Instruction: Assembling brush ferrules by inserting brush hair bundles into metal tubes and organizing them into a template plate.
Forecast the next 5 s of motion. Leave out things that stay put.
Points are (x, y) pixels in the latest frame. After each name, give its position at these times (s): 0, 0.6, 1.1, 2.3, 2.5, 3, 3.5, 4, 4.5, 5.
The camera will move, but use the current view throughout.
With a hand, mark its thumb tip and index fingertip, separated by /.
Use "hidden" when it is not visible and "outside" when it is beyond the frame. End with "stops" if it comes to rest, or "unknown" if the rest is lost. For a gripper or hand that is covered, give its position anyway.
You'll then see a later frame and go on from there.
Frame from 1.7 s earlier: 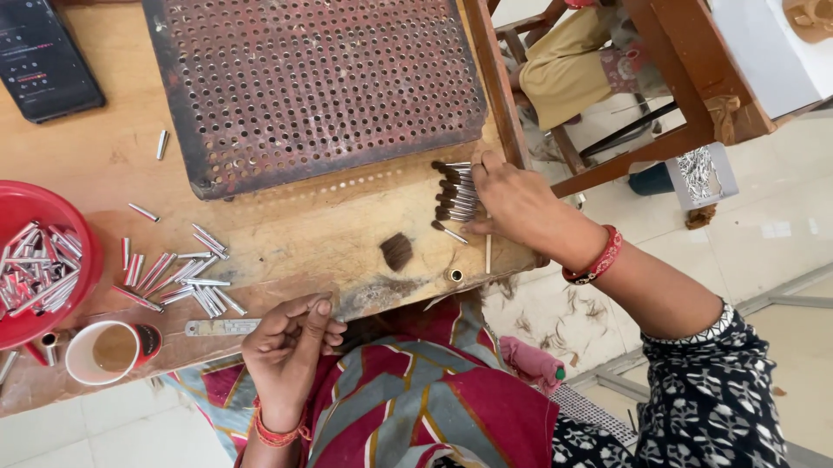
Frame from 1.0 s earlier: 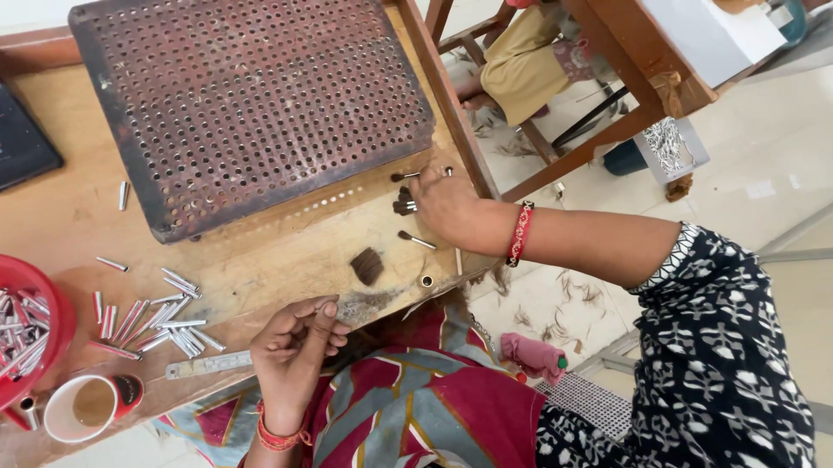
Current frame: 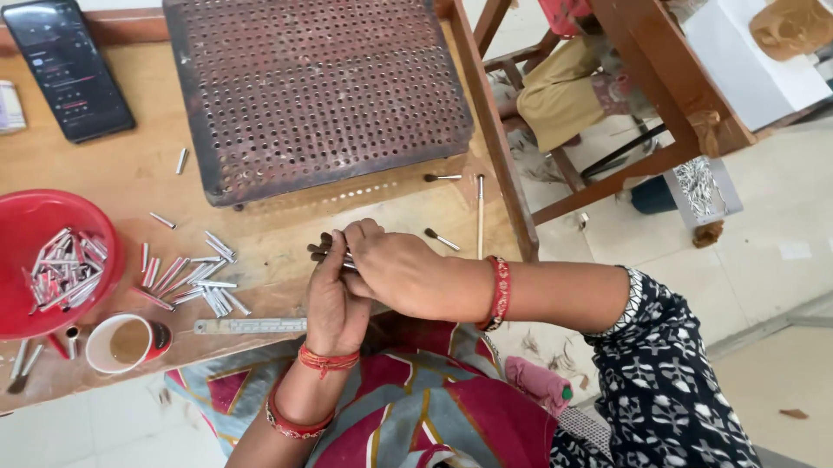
bunch of hair-tipped metal ferrules: (333, 255) (324, 258) (328, 256) (288, 249) (288, 249) (288, 246) (281, 246) (275, 249) stops
hair-tipped metal ferrule: (441, 239) (441, 239) (413, 232) (308, 166) (304, 171) hidden hidden hidden hidden hidden
hair-tipped metal ferrule: (442, 177) (444, 211) hidden hidden hidden hidden hidden hidden hidden hidden
hair-tipped metal ferrule: hidden hidden hidden hidden hidden hidden (300, 209) (303, 152) (285, 167) hidden
left hand: (331, 240)/(357, 230) (316, 247)/(337, 239) (325, 247)/(346, 234) (291, 246)/(303, 234) (290, 245)/(302, 233) (291, 242)/(301, 228) (284, 239)/(287, 223) (278, 243)/(287, 228) stops
right hand: (357, 276)/(363, 247) (459, 213)/(465, 207) (423, 244)/(428, 234) (305, 155)/(298, 135) (302, 163)/(308, 154) (289, 190)/(322, 174) (313, 227)/(308, 211) (303, 151)/(295, 138) (285, 160)/(298, 151) (279, 208)/(292, 200)

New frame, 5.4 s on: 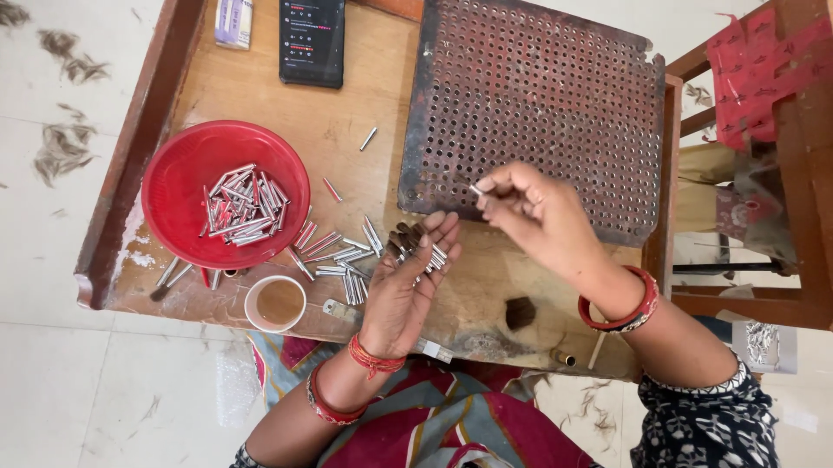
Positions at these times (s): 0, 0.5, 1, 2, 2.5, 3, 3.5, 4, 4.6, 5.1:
bunch of hair-tipped metal ferrules: (416, 247) (414, 252) (416, 252) (414, 257) (413, 258) (421, 254) (409, 258) (408, 259) (412, 258) (414, 266)
hair-tipped metal ferrule: hidden hidden hidden (479, 169) (461, 182) hidden hidden hidden hidden hidden
left hand: (425, 242)/(438, 219) (421, 245)/(436, 223) (424, 246)/(440, 223) (422, 247)/(442, 228) (423, 249)/(441, 229) (434, 249)/(448, 225) (419, 251)/(437, 228) (420, 251)/(438, 228) (423, 251)/(441, 227) (423, 252)/(445, 236)
right hand: (487, 211)/(484, 197) (485, 179)/(486, 162) (457, 196)/(499, 196) (480, 167)/(477, 151) (466, 175)/(481, 170) (452, 267)/(450, 250) (488, 179)/(482, 170) (478, 180)/(479, 168) (455, 240)/(456, 232) (474, 211)/(471, 201)

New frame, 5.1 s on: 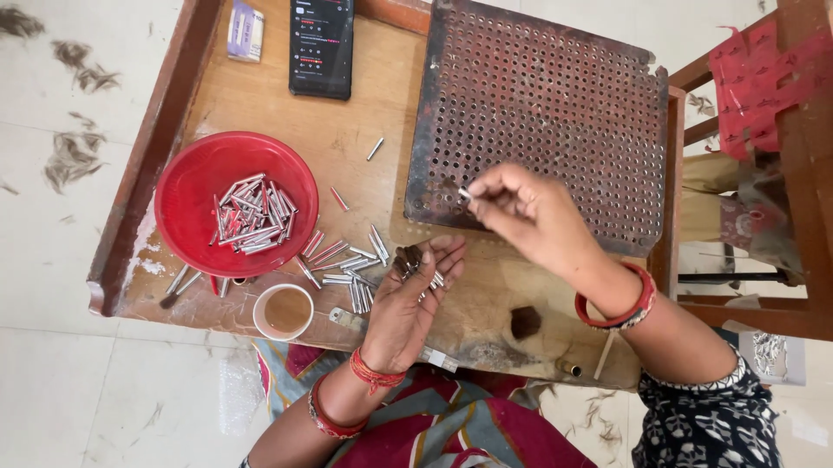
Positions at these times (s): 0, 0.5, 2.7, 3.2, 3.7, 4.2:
hair-tipped metal ferrule: (465, 194) (469, 166) hidden hidden hidden hidden
hair-tipped metal ferrule: hidden hidden hidden hidden (464, 190) (466, 169)
right hand: (476, 215)/(473, 206) (478, 159)/(477, 140) (460, 171)/(481, 167) (449, 259)/(452, 246) (471, 209)/(470, 195) (469, 164)/(465, 148)

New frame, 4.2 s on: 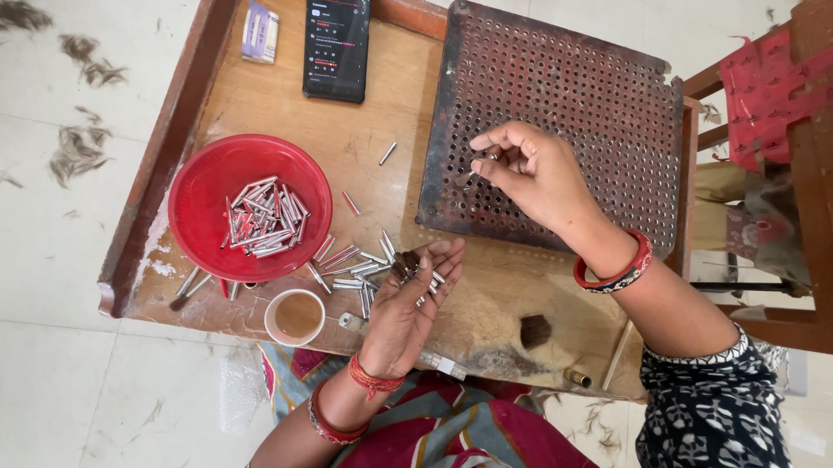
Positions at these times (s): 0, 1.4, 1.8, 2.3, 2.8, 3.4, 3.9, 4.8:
hair-tipped metal ferrule: hidden (462, 216) (461, 171) (456, 177) hidden hidden hidden hidden
left hand: (423, 260)/(445, 247) (424, 254)/(444, 230) (418, 257)/(441, 241) (418, 257)/(443, 242) (415, 252)/(438, 233) (419, 258)/(441, 237) (417, 258)/(441, 239) (430, 252)/(453, 224)
right hand: (476, 167)/(473, 151) (466, 238)/(467, 227) (470, 165)/(467, 148) (462, 169)/(472, 162) (445, 230)/(460, 226) (490, 181)/(484, 172) (486, 176)/(488, 161) (450, 276)/(454, 263)

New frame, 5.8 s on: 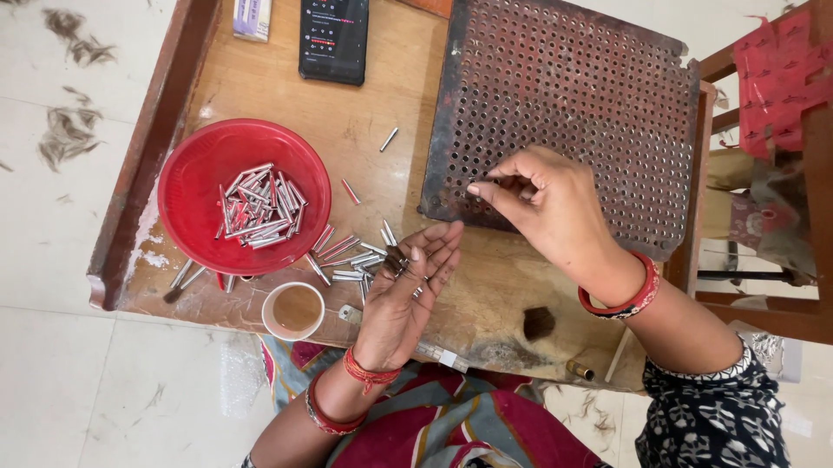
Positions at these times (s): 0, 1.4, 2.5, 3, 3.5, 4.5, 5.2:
left hand: (414, 249)/(441, 231) (415, 252)/(440, 247) (372, 235)/(443, 230) (364, 240)/(433, 229) (366, 241)/(433, 232) (361, 238)/(431, 234) (349, 245)/(423, 241)
right hand: (481, 188)/(494, 179) (493, 165)/(484, 151) (437, 259)/(446, 246) (484, 194)/(480, 182) (481, 183)/(479, 161) (426, 272)/(437, 258) (486, 164)/(480, 149)

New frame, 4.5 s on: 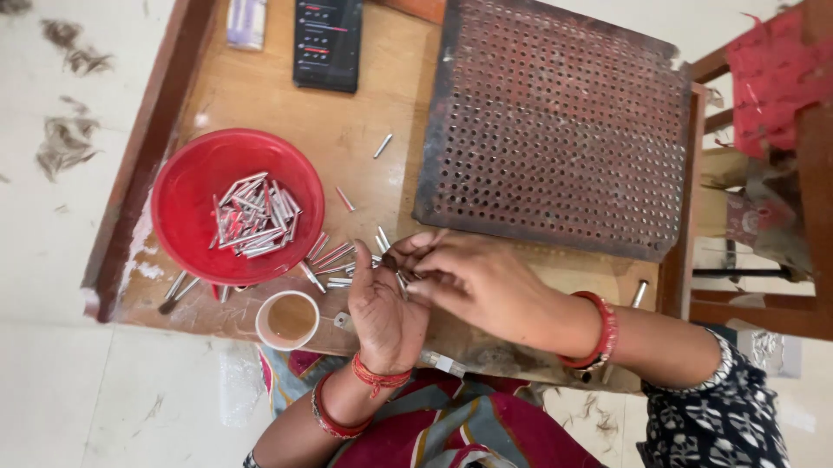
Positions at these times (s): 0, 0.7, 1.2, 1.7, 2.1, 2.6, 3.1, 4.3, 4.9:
hair-tipped metal ferrule: hidden (388, 293) (387, 293) (386, 293) (407, 303) (462, 186) (455, 190) hidden hidden
left hand: (356, 245)/(426, 239) (344, 252)/(418, 247) (344, 251)/(419, 247) (343, 249)/(419, 245) (351, 252)/(437, 240) (357, 256)/(428, 249) (358, 255)/(426, 251) (370, 270)/(435, 277) (422, 363)/(473, 376)
right hand: (420, 278)/(431, 263) (478, 169)/(472, 154) (466, 162)/(464, 145) (431, 195)/(474, 191) (424, 320)/(423, 298) (479, 181)/(470, 164) (466, 182)/(463, 157) (599, 243)/(626, 247) (546, 329)/(537, 298)

